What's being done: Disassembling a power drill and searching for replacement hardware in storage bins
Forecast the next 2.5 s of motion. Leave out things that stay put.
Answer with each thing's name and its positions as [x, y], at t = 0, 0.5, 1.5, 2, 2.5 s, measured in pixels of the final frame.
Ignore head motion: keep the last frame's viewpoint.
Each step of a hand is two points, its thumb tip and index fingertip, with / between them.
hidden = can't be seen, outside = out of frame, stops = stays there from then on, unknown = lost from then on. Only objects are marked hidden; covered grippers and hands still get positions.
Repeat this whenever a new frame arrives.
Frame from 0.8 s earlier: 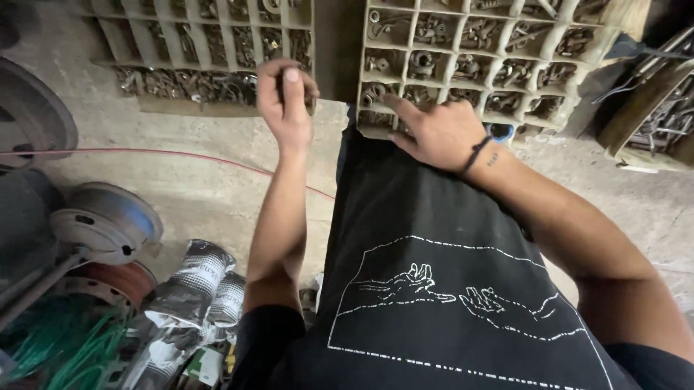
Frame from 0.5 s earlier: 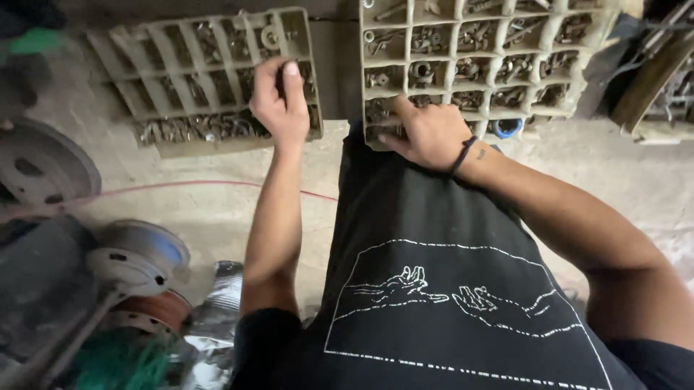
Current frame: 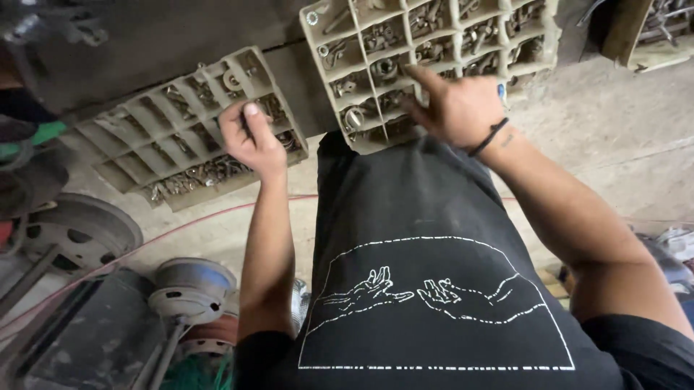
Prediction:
small dark metal part: [245, 125] [245, 120] [223, 113] stops
left hand: [248, 109]/[249, 105] [245, 104]/[249, 106] [221, 98]/[230, 108] stops
right hand: [402, 105]/[411, 64] [434, 97]/[435, 84] [464, 95]/[474, 36] [475, 98]/[478, 52] [527, 54]/[541, 12]

